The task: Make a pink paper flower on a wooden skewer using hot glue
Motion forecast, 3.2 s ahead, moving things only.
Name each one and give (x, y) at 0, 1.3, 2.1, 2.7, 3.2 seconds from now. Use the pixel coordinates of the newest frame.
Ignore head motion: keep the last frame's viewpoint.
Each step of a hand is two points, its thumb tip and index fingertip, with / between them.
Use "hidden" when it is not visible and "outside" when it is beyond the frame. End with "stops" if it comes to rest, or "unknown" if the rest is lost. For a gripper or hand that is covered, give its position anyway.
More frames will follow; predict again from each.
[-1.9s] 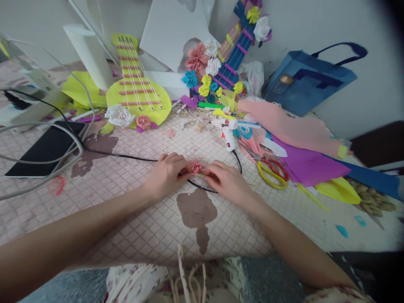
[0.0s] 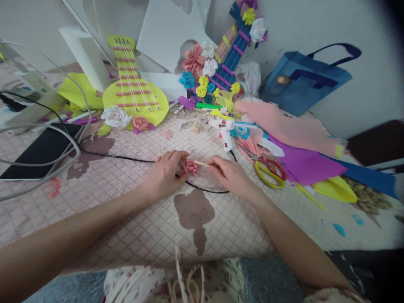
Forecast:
left hand: (185, 172)/(188, 158) (189, 174)/(190, 163) (187, 171)/(187, 161) (185, 171)/(187, 160) (193, 176)/(196, 165)

